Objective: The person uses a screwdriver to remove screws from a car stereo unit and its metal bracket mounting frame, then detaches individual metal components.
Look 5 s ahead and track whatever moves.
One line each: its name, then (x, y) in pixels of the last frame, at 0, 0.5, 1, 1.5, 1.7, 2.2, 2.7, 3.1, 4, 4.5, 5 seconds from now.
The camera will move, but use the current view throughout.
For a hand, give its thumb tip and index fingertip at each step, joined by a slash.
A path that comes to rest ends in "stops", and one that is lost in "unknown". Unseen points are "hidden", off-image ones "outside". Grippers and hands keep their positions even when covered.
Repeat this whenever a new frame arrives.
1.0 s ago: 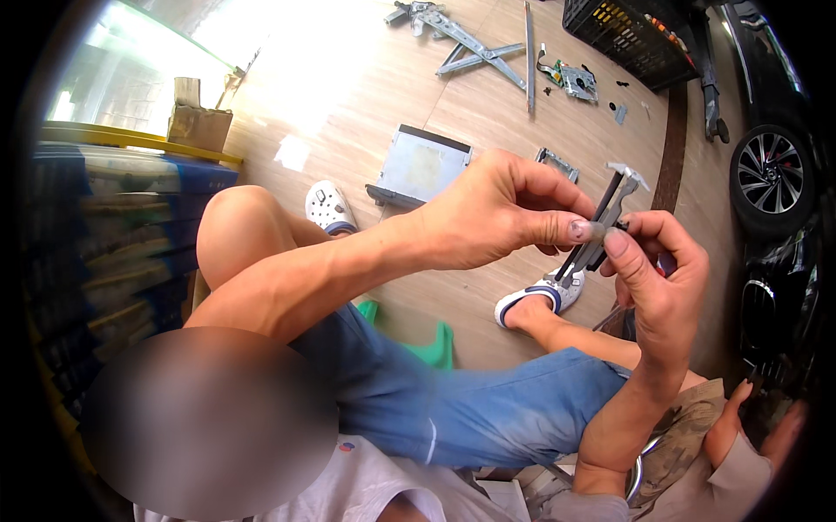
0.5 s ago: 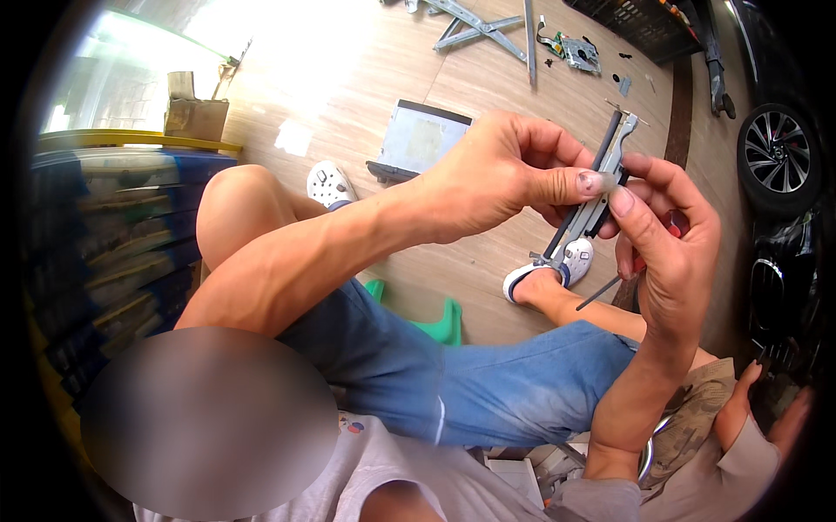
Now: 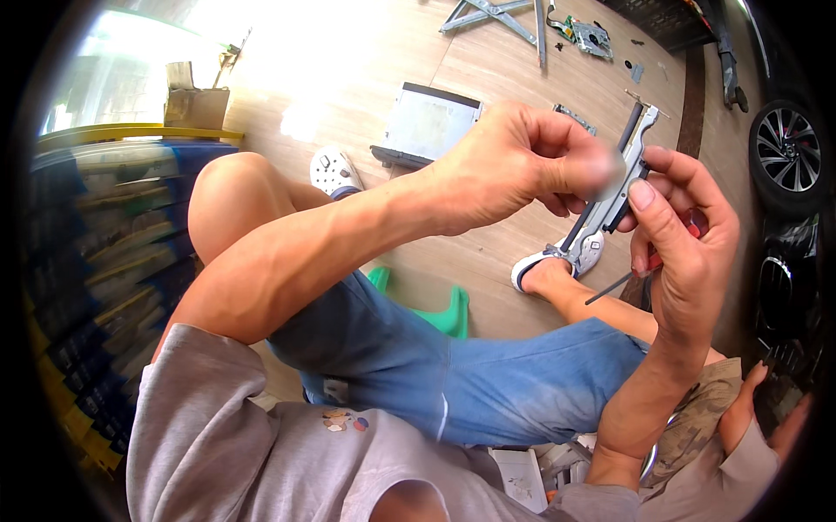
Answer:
metal bracket with black roller: (614, 185) (622, 191) (615, 185) (609, 177) (606, 179) (601, 183) (600, 188) (603, 190) (606, 192) (604, 193) (596, 192)
left hand: (605, 176)/(603, 176) (604, 172)/(603, 177) (603, 169)/(600, 176) (613, 161)/(605, 178) (615, 141)/(612, 178) (617, 146)/(610, 184) (618, 134)/(607, 183) (613, 127)/(605, 178) (607, 111)/(586, 168) (605, 107)/(581, 167) (609, 101)/(596, 178)
right hand: (641, 185)/(640, 155) (650, 184)/(646, 152) (642, 179)/(639, 150) (633, 173)/(633, 148) (631, 174)/(631, 151) (629, 171)/(629, 154) (626, 172)/(629, 157) (628, 174)/(632, 159) (632, 176)/(637, 161) (629, 177)/(633, 161) (618, 177)/(624, 161)

